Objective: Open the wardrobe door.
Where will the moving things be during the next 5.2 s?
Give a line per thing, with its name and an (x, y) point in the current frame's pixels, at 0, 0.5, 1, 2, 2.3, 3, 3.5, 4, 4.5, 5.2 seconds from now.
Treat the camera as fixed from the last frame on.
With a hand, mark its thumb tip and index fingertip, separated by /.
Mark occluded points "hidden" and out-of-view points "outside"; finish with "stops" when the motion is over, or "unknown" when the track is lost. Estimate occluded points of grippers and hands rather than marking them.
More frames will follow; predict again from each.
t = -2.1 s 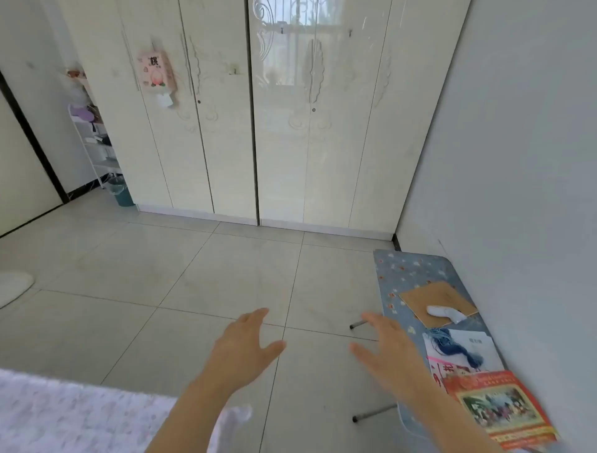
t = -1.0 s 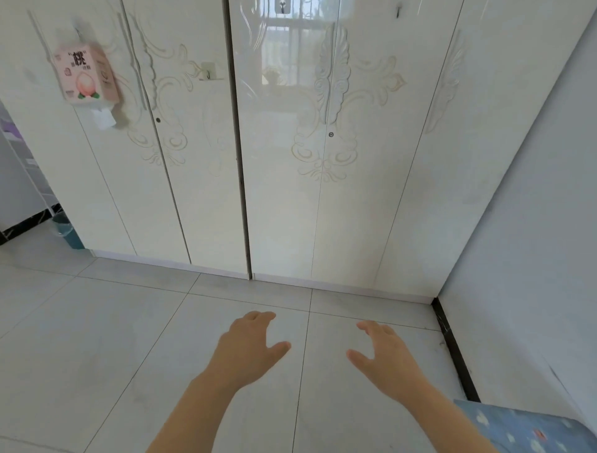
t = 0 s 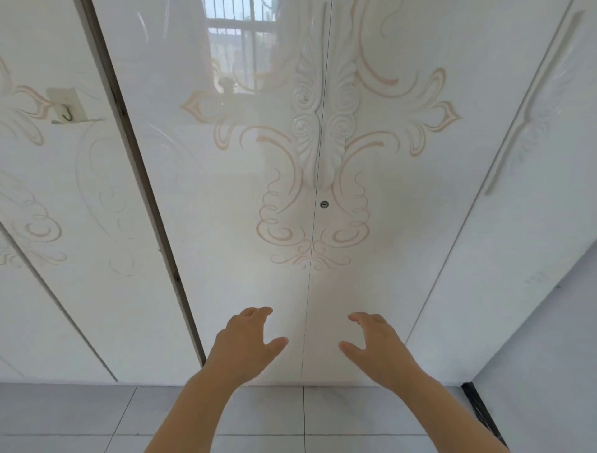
white wardrobe door with keyhole: (401, 177) (401, 177) (401, 177) (436, 76) (449, 64) outside outside outside outside outside
white wardrobe door with floral pattern: (238, 177) (238, 177) (238, 177) (238, 177) (238, 177) (238, 177) (238, 177) (238, 177) (238, 177) (203, 83)
left hand: (286, 330)/(272, 299) (287, 223)/(288, 202) (312, 117)/(313, 94) (317, 106)/(322, 80) (340, 85)/(350, 55) outside outside outside (553, 150)/(554, 99) (322, 126)/(303, 90)
right hand: (339, 337)/(347, 308) (309, 241)/(324, 224) (324, 124)/(342, 94) (366, 81)/(350, 85) (400, 72)/(386, 90) outside outside outside outside (348, 134)/(347, 108)

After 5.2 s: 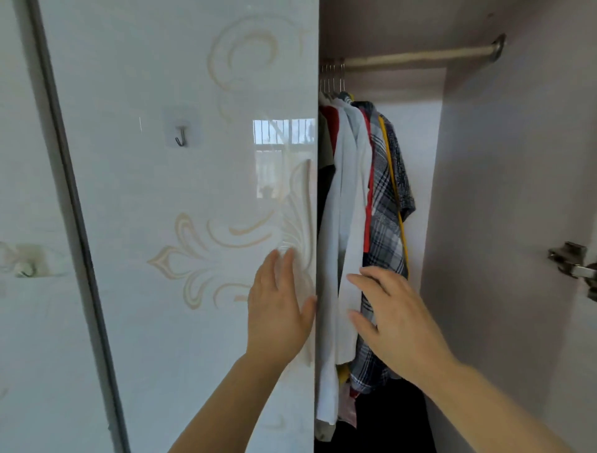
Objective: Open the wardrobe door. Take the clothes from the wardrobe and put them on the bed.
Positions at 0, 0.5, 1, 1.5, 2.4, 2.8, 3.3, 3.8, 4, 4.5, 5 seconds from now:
white wardrobe door with floral pattern: (196, 224) (205, 221) (195, 261) outside outside outside stops
gray-green buttoned shirt on hanger: (325, 159) (325, 159) (325, 159) (325, 159) (325, 159) (325, 159) (325, 159) (325, 159) (325, 159) (289, 169) (292, 163)
left hand: (313, 293)/(288, 248) (310, 273)/(279, 239) (262, 321)/(221, 279) outside outside outside (153, 282)/(141, 236) (262, 221)/(252, 191) (271, 205)/(261, 177) (282, 146)/(272, 123) (285, 110)/(280, 93)
right hand: (348, 309)/(346, 271) (329, 265)/(323, 235) (260, 288)/(256, 231) outside outside outside (180, 261)/(180, 218) (274, 175)/(263, 147) (285, 150)/(278, 120) (335, 113)/(341, 87) (317, 105)/(316, 91)

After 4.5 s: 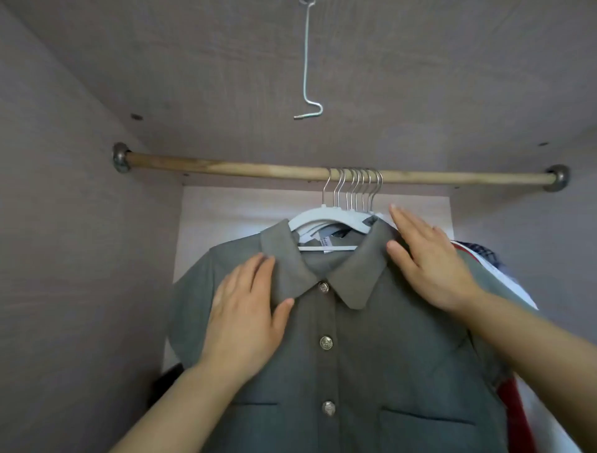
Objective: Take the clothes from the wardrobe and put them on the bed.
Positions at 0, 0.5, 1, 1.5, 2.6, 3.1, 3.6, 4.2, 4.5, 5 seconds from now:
gray-green buttoned shirt on hanger: (331, 364) (286, 313) (263, 310) hidden hidden hidden hidden hidden hidden hidden
left hand: (290, 295)/(272, 251) (286, 230)/(277, 205) (267, 214)/(260, 193) (226, 409)/(211, 349) unknown
right hand: (386, 241)/(389, 204) (340, 226)/(336, 206) (329, 201)/(325, 184) (343, 356)/(334, 317) unknown

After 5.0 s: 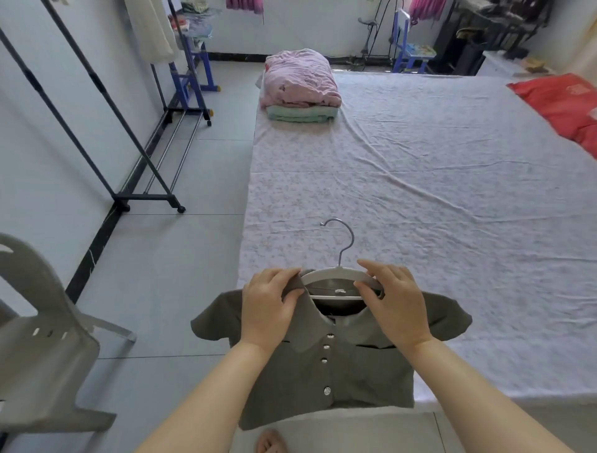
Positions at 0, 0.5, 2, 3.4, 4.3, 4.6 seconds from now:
gray-green buttoned shirt on hanger: (328, 355) (321, 297) hidden hidden hidden hidden
left hand: (299, 289)/(298, 269) (299, 245)/(300, 233) unknown
right hand: (359, 287)/(359, 264) (341, 245)/(340, 234) unknown

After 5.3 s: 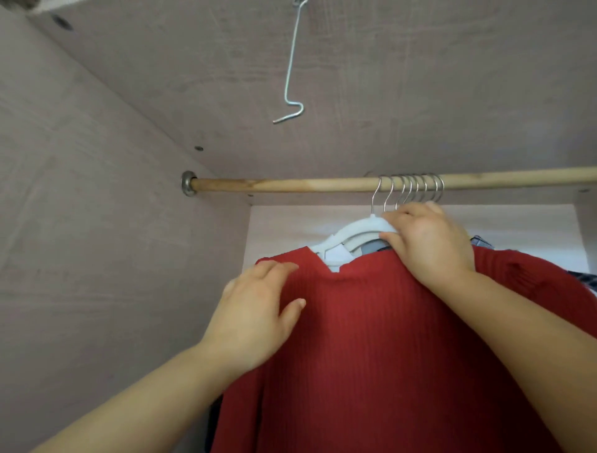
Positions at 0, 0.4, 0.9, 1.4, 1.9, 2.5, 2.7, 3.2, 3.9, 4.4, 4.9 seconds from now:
red ribbed sweater on hanger: (382, 360) (290, 391) outside outside hidden hidden hidden hidden hidden hidden hidden
left hand: (305, 293)/(301, 253) (191, 284)/(177, 244) outside outside unknown
right hand: (382, 230)/(385, 215) (292, 246)/(291, 224) (132, 449)/(145, 401) (203, 418)/(204, 368) unknown

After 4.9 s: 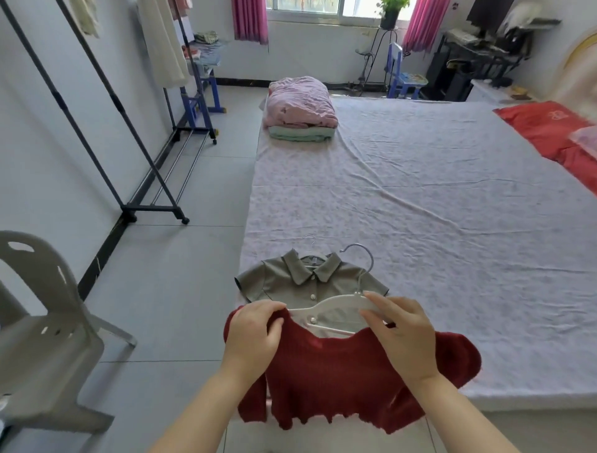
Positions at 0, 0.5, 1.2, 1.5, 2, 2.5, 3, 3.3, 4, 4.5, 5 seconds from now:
red ribbed sweater on hanger: (326, 375) (327, 314) (333, 318) (333, 318) (333, 318) hidden hidden hidden hidden hidden hidden
left hand: (278, 321)/(285, 309) (287, 254)/(289, 246) (302, 251)/(298, 241) (325, 246)/(323, 234) (445, 366)/(469, 348) unknown
right hand: (362, 315)/(365, 293) (338, 244)/(338, 232) (339, 266)/(341, 253) (360, 267)/(365, 253) outside unknown

